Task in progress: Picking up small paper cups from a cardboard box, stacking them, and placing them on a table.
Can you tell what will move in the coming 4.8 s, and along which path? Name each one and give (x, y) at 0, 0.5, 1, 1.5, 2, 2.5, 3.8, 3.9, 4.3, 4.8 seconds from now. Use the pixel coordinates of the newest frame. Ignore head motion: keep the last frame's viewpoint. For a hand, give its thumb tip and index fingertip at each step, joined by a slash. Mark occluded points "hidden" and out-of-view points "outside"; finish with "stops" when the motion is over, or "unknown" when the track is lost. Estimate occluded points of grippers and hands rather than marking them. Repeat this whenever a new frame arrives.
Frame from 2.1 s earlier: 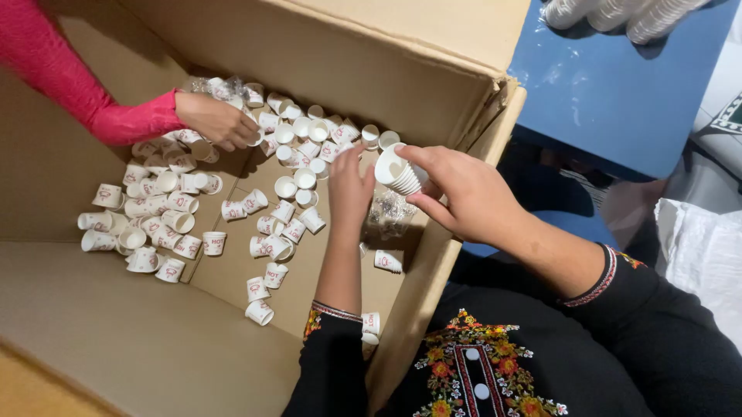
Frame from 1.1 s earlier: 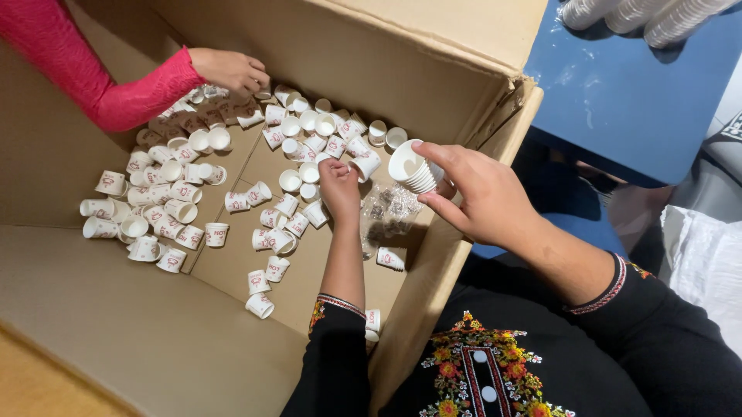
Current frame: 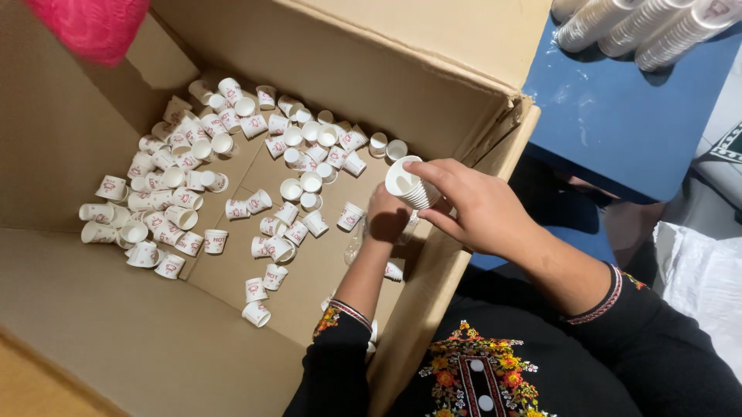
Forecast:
stack of white paper cups: (412, 185) (412, 186) (411, 186) (412, 186) (416, 184) (416, 183) (417, 199) (416, 202) (406, 213) (408, 202)
white paper cup with red print: hidden hidden hidden hidden (385, 187) (352, 174) (378, 195) (378, 198) (367, 197) hidden
left hand: (411, 192)/(411, 185) (408, 186)/(409, 173) (411, 196)/(408, 180) (406, 196)/(407, 191) (387, 183)/(393, 168) (347, 170)/(342, 154) (361, 189)/(358, 165) (362, 190)/(361, 166) (351, 187)/(354, 163) (378, 185)/(376, 164)
right hand: (420, 216)/(408, 166) (423, 216)/(411, 165) (422, 216)/(410, 166) (421, 217)/(409, 167) (424, 215)/(414, 164) (424, 215)/(412, 164) (426, 228)/(406, 165) (427, 230)/(407, 164) (427, 236)/(394, 184) (421, 234)/(404, 182)

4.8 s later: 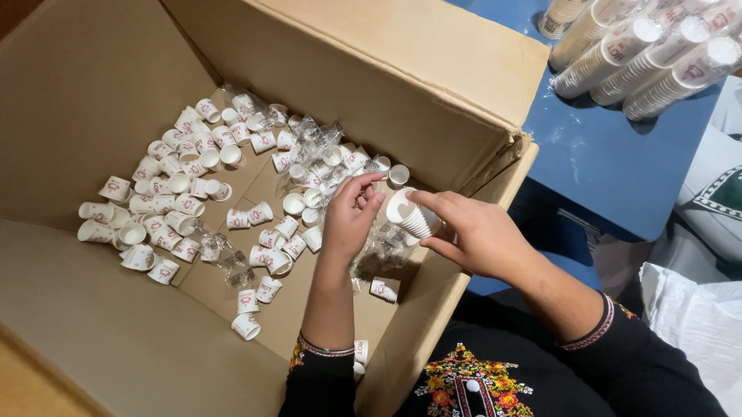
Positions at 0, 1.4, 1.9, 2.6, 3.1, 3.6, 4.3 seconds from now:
stack of white paper cups: (413, 214) (408, 208) (412, 223) (411, 208) (414, 201) (413, 199) (407, 208)
left hand: (382, 196)/(382, 175) (337, 185)/(335, 176) (342, 193)/(342, 178) (410, 201)/(410, 197) (421, 208)/(409, 187) (380, 193)/(378, 192) (356, 199)/(359, 193)
right hand: (423, 247)/(410, 195) (422, 238)/(405, 180) (426, 247)/(404, 194) (427, 239)/(405, 187) (427, 234)/(410, 181) (424, 235)/(406, 175) (420, 242)/(403, 180)

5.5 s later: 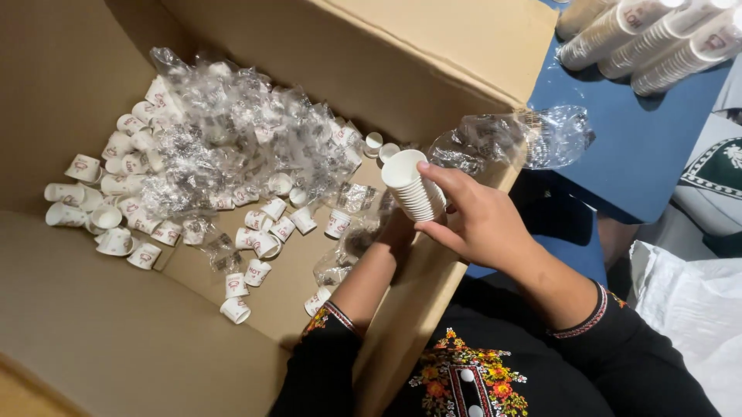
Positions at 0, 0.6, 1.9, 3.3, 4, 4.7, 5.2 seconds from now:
stack of white paper cups: (414, 186) (414, 184) (398, 209) (416, 181) (411, 190) (407, 179) (412, 182)
white paper cup with red print: hidden hidden hidden hidden hidden (283, 180) (254, 161)
crumpled clear plastic wrapper: (362, 237) (306, 116) hidden hidden hidden hidden hidden
left hand: (427, 173)/(444, 169) (311, 149)/(323, 141) (366, 188)/(345, 197) (260, 202)/(238, 203) (286, 189)/(266, 188) (292, 189)/(274, 178) (244, 157)/(237, 146)
right hand: (420, 228)/(422, 164) (421, 224)/(422, 160) (420, 242)/(393, 185) (423, 226)/(429, 153) (420, 232)/(418, 163) (415, 225)/(411, 154) (423, 229)/(417, 159)

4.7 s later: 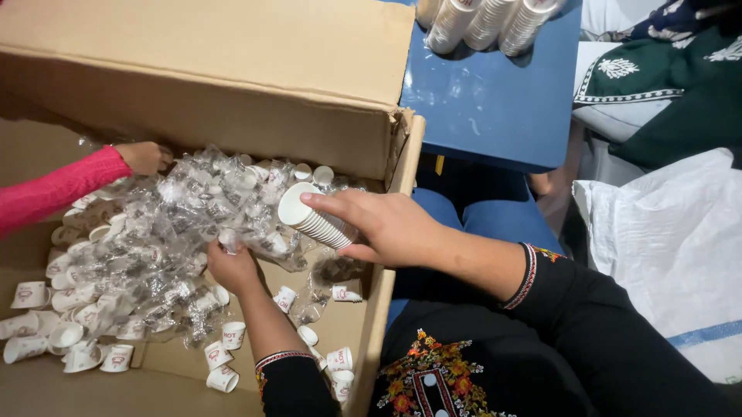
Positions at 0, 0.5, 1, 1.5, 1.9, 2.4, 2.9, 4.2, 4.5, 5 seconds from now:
stack of white paper cups: (317, 218) (324, 218) (327, 222) (321, 242) (329, 220) (333, 210) (330, 218) (309, 210) (319, 196) (363, 139)
white paper cup with red print: (230, 241) (185, 236) (216, 240) (279, 228) hidden hidden hidden hidden hidden hidden
clear plastic sleeve: hidden hidden hidden hidden hidden hidden hidden (315, 261) (327, 252) (284, 243)
left hand: (242, 247)/(221, 241) (171, 237)/(163, 228) (232, 251)/(172, 230) (276, 265)/(275, 199) (272, 254)/(265, 206) (359, 229)/(343, 208) (321, 215)/(320, 213) (308, 217)/(308, 215) (316, 219)/(313, 220) (311, 254)/(305, 225)
right hand: (343, 257)/(308, 196) (353, 257)/(317, 197) (357, 258)/(317, 202) (354, 271)/(309, 217) (349, 258)/(326, 191) (351, 254)/(337, 177) (349, 258)/(329, 186) (333, 240)/(301, 173) (336, 230)/(318, 150) (363, 165)/(399, 87)

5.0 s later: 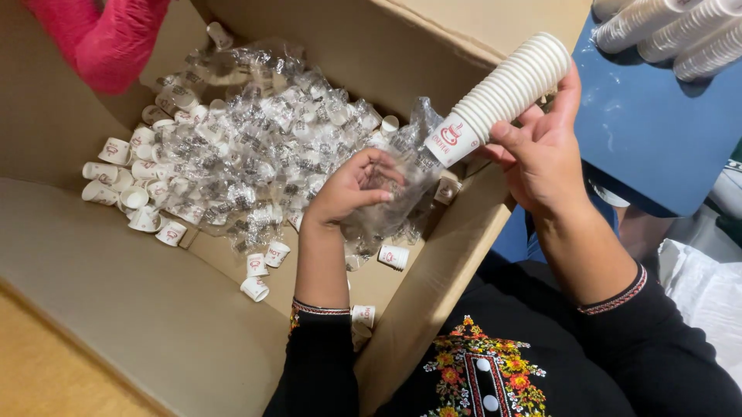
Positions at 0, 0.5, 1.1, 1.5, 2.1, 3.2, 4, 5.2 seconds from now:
stack of white paper cups: (499, 98) (491, 104) (412, 160) (411, 174) (415, 160) (483, 110) (440, 161) (471, 127)
white paper cup with red print: (446, 189) (392, 165) (320, 133) (370, 152) hidden hidden hidden hidden
clear plastic sleeve: (400, 174) (382, 206) (382, 206) (382, 206) (382, 206) (398, 180) (406, 216) (415, 199)
left hand: (390, 201)/(394, 171) (451, 191)/(452, 173) (314, 144)/(282, 121) (368, 163)/(349, 143) (357, 140)/(354, 127) (391, 180)/(383, 146) (414, 177)/(412, 174) (431, 202)/(410, 166)
right hand: (493, 125)/(559, 54) (487, 133)/(551, 55) (429, 195)/(414, 120) (439, 202)/(403, 137) (427, 199)/(415, 129) (471, 144)/(562, 65) (439, 209)/(482, 118) (446, 174)/(535, 93)

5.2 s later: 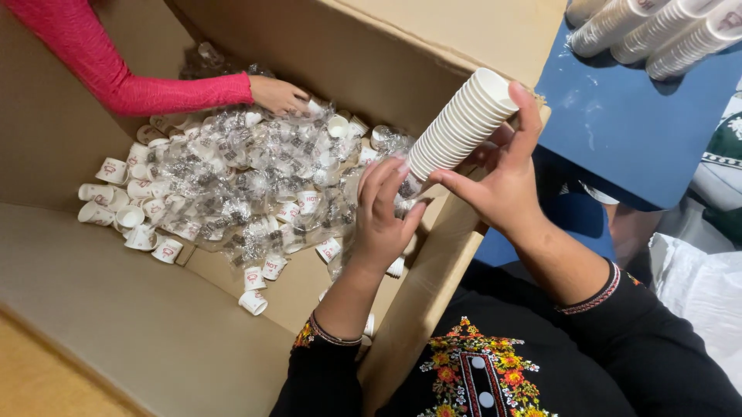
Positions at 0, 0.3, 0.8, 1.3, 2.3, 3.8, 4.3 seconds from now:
stack of white paper cups: (457, 130) (433, 148) (406, 161) (406, 179) (418, 172) (406, 186) (405, 197)
clear plastic sleeve: (403, 199) (400, 203) (407, 210) (414, 220) (422, 188) (409, 197) (407, 202)
left hand: (423, 204)/(400, 169) (422, 198)/(383, 160) (413, 190)/(375, 154) (411, 189)/(385, 151) (393, 177)/(398, 176) (388, 181)/(389, 190) (389, 185)/(387, 190)
right hand: (435, 176)/(515, 95) (427, 185)/(481, 100) (420, 193)/(422, 121) (432, 198)/(405, 141) (439, 181)/(421, 157) (430, 195)/(424, 191) (433, 188)/(430, 180)

